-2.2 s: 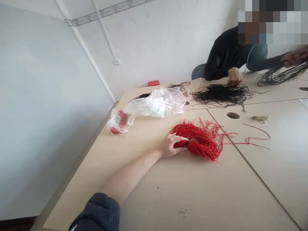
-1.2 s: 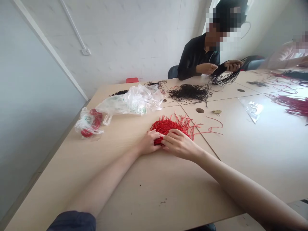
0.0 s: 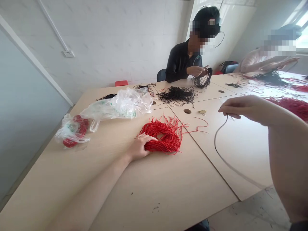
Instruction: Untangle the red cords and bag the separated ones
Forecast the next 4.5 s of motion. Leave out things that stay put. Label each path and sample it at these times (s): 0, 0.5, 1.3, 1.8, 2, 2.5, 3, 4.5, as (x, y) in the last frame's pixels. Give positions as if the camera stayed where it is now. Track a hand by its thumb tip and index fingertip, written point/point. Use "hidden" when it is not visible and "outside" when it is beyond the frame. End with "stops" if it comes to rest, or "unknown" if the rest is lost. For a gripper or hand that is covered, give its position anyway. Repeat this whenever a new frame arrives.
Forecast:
left hand: (154, 150)/(158, 142) (157, 154)/(162, 138) (138, 144)/(151, 136) (163, 160)/(163, 144) (156, 153)/(157, 146) (134, 132)/(138, 127) (153, 148)/(158, 139) (152, 142)/(156, 132)

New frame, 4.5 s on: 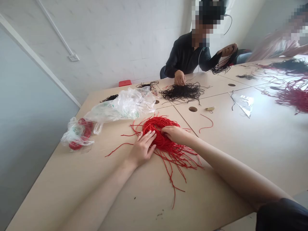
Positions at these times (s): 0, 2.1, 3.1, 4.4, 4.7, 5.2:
small bunch of red cords: hidden (228, 76) (149, 126) (138, 119) (140, 124) (146, 125)
left hand: (154, 145)/(159, 134) (156, 144)/(158, 133) (151, 127)/(151, 127) (137, 113)/(137, 116) (137, 117)/(143, 114) (149, 129)/(153, 127)
right hand: (166, 133)/(163, 136) (232, 67)/(226, 59) (158, 122)/(154, 125) (143, 118)/(146, 128) (147, 123)/(146, 129) (151, 122)/(153, 130)

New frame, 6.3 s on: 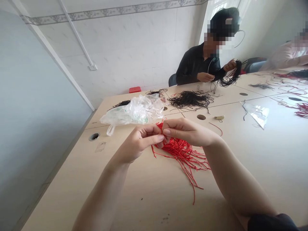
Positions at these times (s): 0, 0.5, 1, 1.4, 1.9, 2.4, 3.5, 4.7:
small bunch of red cords: (160, 130) (160, 135) (158, 131) (155, 127) (155, 131) (148, 125) (124, 121) (149, 126)
left hand: (165, 137)/(166, 142) (167, 142)/(168, 147) (163, 130)/(165, 134) (156, 122)/(160, 127) (160, 128)/(163, 128) (145, 116)/(146, 120) (119, 104)/(118, 107) (155, 126)/(152, 121)
right hand: (164, 132)/(168, 141) (168, 131)/(169, 139) (166, 129)/(164, 131) (166, 122)/(164, 124) (162, 126)/(153, 123) (159, 122)/(159, 129) (159, 138)/(159, 141) (170, 109)/(174, 106)

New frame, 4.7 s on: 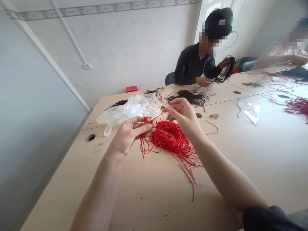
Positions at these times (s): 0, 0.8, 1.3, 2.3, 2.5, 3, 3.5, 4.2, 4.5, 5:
small bunch of red cords: (147, 125) (147, 127) (135, 123) (129, 122) (135, 127) (150, 136) (151, 132) (151, 136) (153, 134) (153, 131)
left hand: (153, 126)/(150, 121) (150, 121)/(152, 124) (135, 112)/(138, 114) (123, 111)/(126, 112) (137, 117)/(140, 119) (157, 134)/(160, 134) (155, 130)/(158, 129) (156, 138)/(157, 144) (157, 134)/(156, 139) (155, 128)/(158, 125)
right hand: (168, 108)/(171, 105) (156, 122)/(152, 123) unknown

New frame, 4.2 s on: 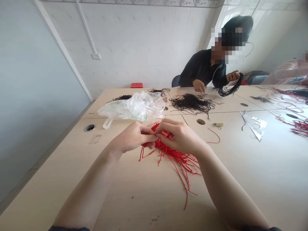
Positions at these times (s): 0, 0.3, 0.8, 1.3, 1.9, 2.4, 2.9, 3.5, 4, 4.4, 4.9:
small bunch of red cords: (153, 135) (155, 134) (156, 130) (154, 127) (156, 129) (156, 129) (155, 127) (154, 132) (156, 126) (155, 127) (157, 124)
left hand: (158, 138)/(159, 144) (160, 134)/(158, 139) (160, 127)/(162, 125) (158, 123)/(159, 123) (160, 124)/(160, 127) (160, 127)/(161, 127) (158, 125)/(161, 123) (161, 134)/(160, 139) (158, 125)/(160, 127) (156, 123)/(159, 124) (158, 120)/(160, 121)
right hand: (161, 135)/(158, 136) (163, 132)/(163, 133) (166, 127)/(165, 128) (163, 126)/(158, 126) (162, 126)/(162, 127) (163, 125)/(165, 126) (166, 122)/(163, 120) (163, 129)/(159, 131) (165, 124)/(163, 126) (163, 124)/(162, 126) (164, 123)/(161, 123)

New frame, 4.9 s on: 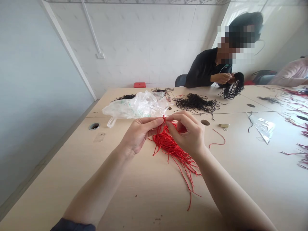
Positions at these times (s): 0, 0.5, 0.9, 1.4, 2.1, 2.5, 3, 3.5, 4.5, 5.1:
left hand: (164, 119)/(166, 120) (165, 124)/(166, 123) (162, 124)/(163, 125) (164, 122)/(163, 126) (165, 123)/(165, 126) (168, 127)/(167, 134) (169, 127)/(168, 134) (170, 128)/(169, 134) (171, 130)/(169, 137) (171, 130)/(172, 134)
right hand: (170, 123)/(167, 122) (166, 122)/(166, 125) (164, 125)/(162, 117) (170, 122)/(170, 128) (168, 121)/(166, 123) (168, 124)/(169, 126) (170, 126)/(168, 127) (171, 127)/(170, 128) (172, 130)/(172, 129) (171, 127)/(172, 124)

